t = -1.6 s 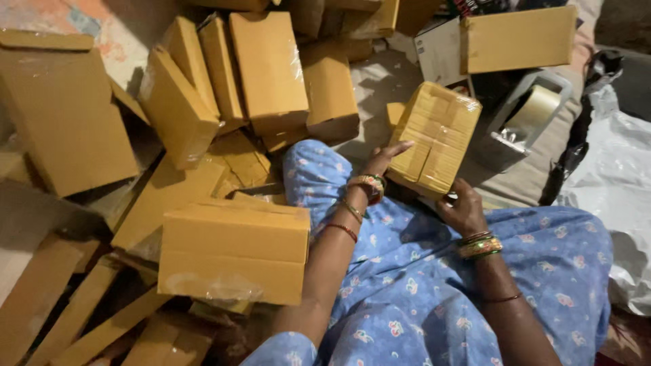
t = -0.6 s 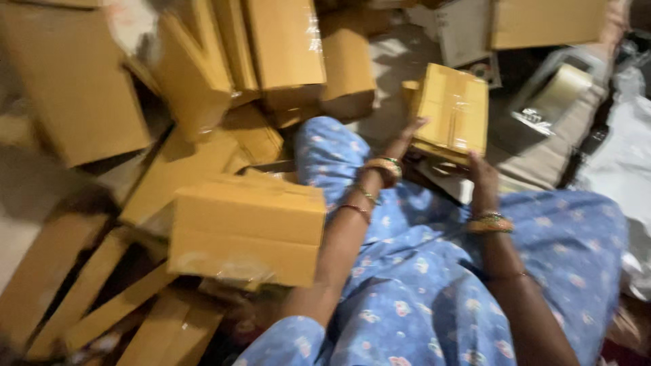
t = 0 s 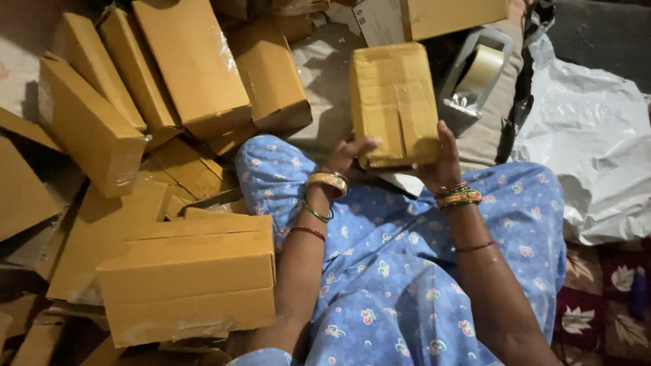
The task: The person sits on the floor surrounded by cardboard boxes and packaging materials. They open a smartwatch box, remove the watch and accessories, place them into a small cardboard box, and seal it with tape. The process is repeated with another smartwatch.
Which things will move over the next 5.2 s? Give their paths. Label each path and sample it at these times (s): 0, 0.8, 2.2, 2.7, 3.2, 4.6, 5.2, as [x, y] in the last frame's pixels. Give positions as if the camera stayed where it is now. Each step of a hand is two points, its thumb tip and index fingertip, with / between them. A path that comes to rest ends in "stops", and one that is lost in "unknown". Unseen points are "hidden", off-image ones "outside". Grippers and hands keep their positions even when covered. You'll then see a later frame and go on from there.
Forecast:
taped yellow cardboard box: [395, 105] outside hidden hidden hidden hidden hidden
left hand: [374, 142]/[379, 140] [335, 123]/[341, 118] [360, 109]/[357, 104] [366, 109]/[364, 106] [351, 105]/[356, 102] [346, 131]/[341, 114] [358, 134]/[332, 128]
right hand: [441, 129]/[414, 125] [211, 301]/[173, 169] [317, 123]/[311, 116] unknown

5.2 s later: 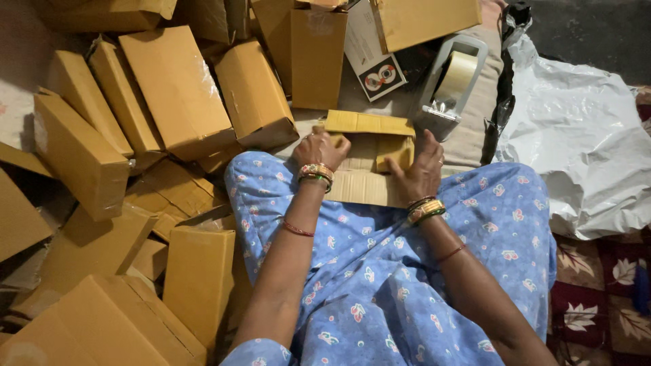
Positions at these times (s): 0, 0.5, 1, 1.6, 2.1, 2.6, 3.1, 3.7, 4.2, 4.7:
worn yellow box with open flaps: [366, 155] [363, 163] [370, 156] [355, 135] [364, 146] [273, 83] [172, 298] stops
slim brown cardboard box: [317, 58] [317, 58] [317, 58] [317, 58] [317, 58] [317, 58] [317, 58] [328, 74] [357, 124] [333, 116]
black and white smartwatch box: [393, 179] [393, 179] [393, 179] [393, 179] [393, 179] [393, 179] [393, 179] [393, 179] [393, 179] [382, 167]
left hand: [342, 137]/[317, 133] [311, 136]/[308, 118] [348, 167]/[310, 117] [295, 135]/[295, 138] [318, 142]/[310, 128] [300, 126]/[314, 119] [332, 127]/[336, 127] [337, 126]/[337, 123] [360, 139]/[326, 100] [323, 130]/[310, 118]
right hand: [392, 159]/[427, 131] [374, 177]/[402, 141] [409, 146]/[409, 138] [416, 145]/[405, 135] [409, 140]/[406, 136] [322, 134]/[324, 95] [278, 110]/[275, 103] [337, 57]/[347, 36] [379, 162]/[391, 108] [403, 192]/[408, 156]

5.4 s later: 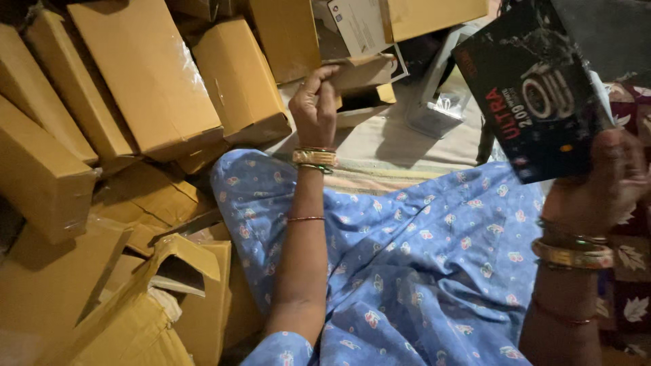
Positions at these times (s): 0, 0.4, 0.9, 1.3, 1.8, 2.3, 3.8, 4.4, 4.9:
slim brown cardboard box: [358, 94] [339, 99] [359, 93] [364, 91] [347, 85] [342, 78] [340, 86] stops
black and white smartwatch box: [531, 89] [464, 84] [418, 83] [407, 95] [355, 91] [348, 87] hidden hidden hidden
left hand: [329, 84]/[335, 72] [344, 96]/[335, 68] [336, 101]/[343, 83] [339, 107]/[354, 75] [323, 90]/[331, 72] [324, 89]/[309, 65] [330, 88]/[331, 79] [344, 90]/[335, 85] [342, 87]/[335, 86]
right hand: [602, 140]/[594, 131] [528, 100]/[544, 79] [451, 86]/[460, 60] [423, 110]/[422, 78] [382, 71]/[382, 51] [374, 75]/[375, 42] [351, 105]/[349, 73] [426, 100]/[446, 79] [447, 107]/[448, 113]

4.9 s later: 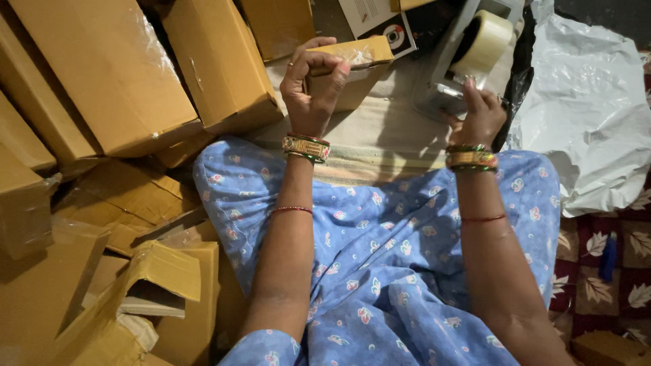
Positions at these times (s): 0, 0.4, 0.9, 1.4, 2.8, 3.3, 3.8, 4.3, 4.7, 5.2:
slim brown cardboard box: [351, 67] [351, 66] [351, 66] [354, 89] [356, 104] [371, 107] [355, 120] [358, 109] [355, 111] [359, 115]
grey tape dispenser: [473, 56] [473, 56] [473, 56] [473, 56] [473, 56] [473, 56] [473, 56] [496, 49] [492, 6] [489, 13]
left hand: [347, 66]/[338, 65] [346, 64]/[335, 63] [337, 79]/[336, 61] [354, 78]/[343, 61] [338, 54]/[338, 59] [324, 61]/[309, 71] [330, 111]/[318, 107] [328, 120]/[309, 108] [323, 128]/[300, 111] [318, 120]/[303, 107]
right hand: [470, 85]/[469, 92] [463, 107]/[463, 111] [453, 115]/[456, 119] [422, 105]/[428, 99] [357, 81]/[358, 59] [423, 97]/[430, 98] [368, 137]/[401, 109] [426, 107]/[470, 103] [448, 76]/[475, 50] [446, 82]/[480, 77]

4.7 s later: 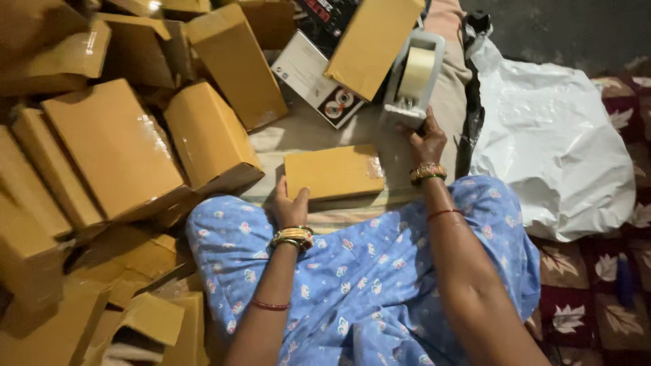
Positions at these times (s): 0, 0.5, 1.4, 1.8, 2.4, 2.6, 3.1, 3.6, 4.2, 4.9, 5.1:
slim brown cardboard box: [333, 173] [338, 175] [349, 172] [342, 175] [347, 174] [350, 175] [340, 175] [324, 184] [328, 183] stops
left hand: [305, 191]/[286, 180] [301, 185]/[289, 176] [303, 180]/[299, 178] [297, 173]/[297, 176] [302, 168]/[299, 177] [294, 166]/[298, 182] [301, 177]/[300, 172] [268, 171]/[275, 172] [277, 173]/[283, 169] [287, 174]/[287, 167] [291, 175]/[290, 168]
right hand: [407, 133]/[424, 109] [407, 137]/[437, 129] [322, 182]/[334, 150] [355, 187]/[386, 162] [318, 190]/[328, 161] [304, 193]/[306, 164] [361, 173]/[398, 145] [372, 166]/[380, 157] [302, 197]/[306, 166] [350, 183]/[381, 157] [353, 180]/[380, 155]

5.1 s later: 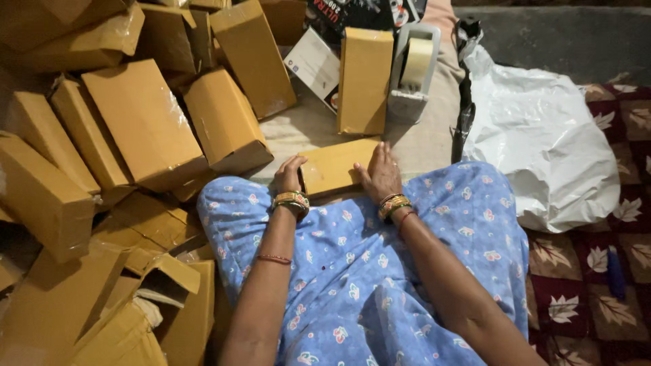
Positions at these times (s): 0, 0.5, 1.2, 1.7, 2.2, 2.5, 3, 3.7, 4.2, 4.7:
slim brown cardboard box: [340, 168] [351, 174] [592, 127] [576, 169] stops
slim brown cardboard box: [365, 81] [365, 81] [365, 81] [365, 81] [354, 92] [342, 92] [305, 92] stops
black and white smartwatch box: [313, 67] [313, 67] [313, 67] [313, 67] [313, 67] [313, 67] [331, 88] [348, 136] [352, 146] [353, 151]
left hand: [302, 157]/[301, 152] [292, 152]/[296, 154] [304, 152]/[310, 148] [308, 152]/[312, 151] [313, 152]/[315, 153] [321, 155]/[320, 155] [327, 153]/[325, 152] [333, 142]/[318, 129] [333, 165]/[325, 150] [342, 161]/[342, 153]
right hand: [359, 162]/[384, 141] [383, 156]/[384, 156] [615, 156]/[602, 145] [496, 116]/[493, 114] [370, 123]/[375, 123] [355, 143]/[358, 123] [344, 104]/[367, 80] [376, 171]/[381, 150] [361, 183]/[370, 145] [360, 178]/[369, 153]

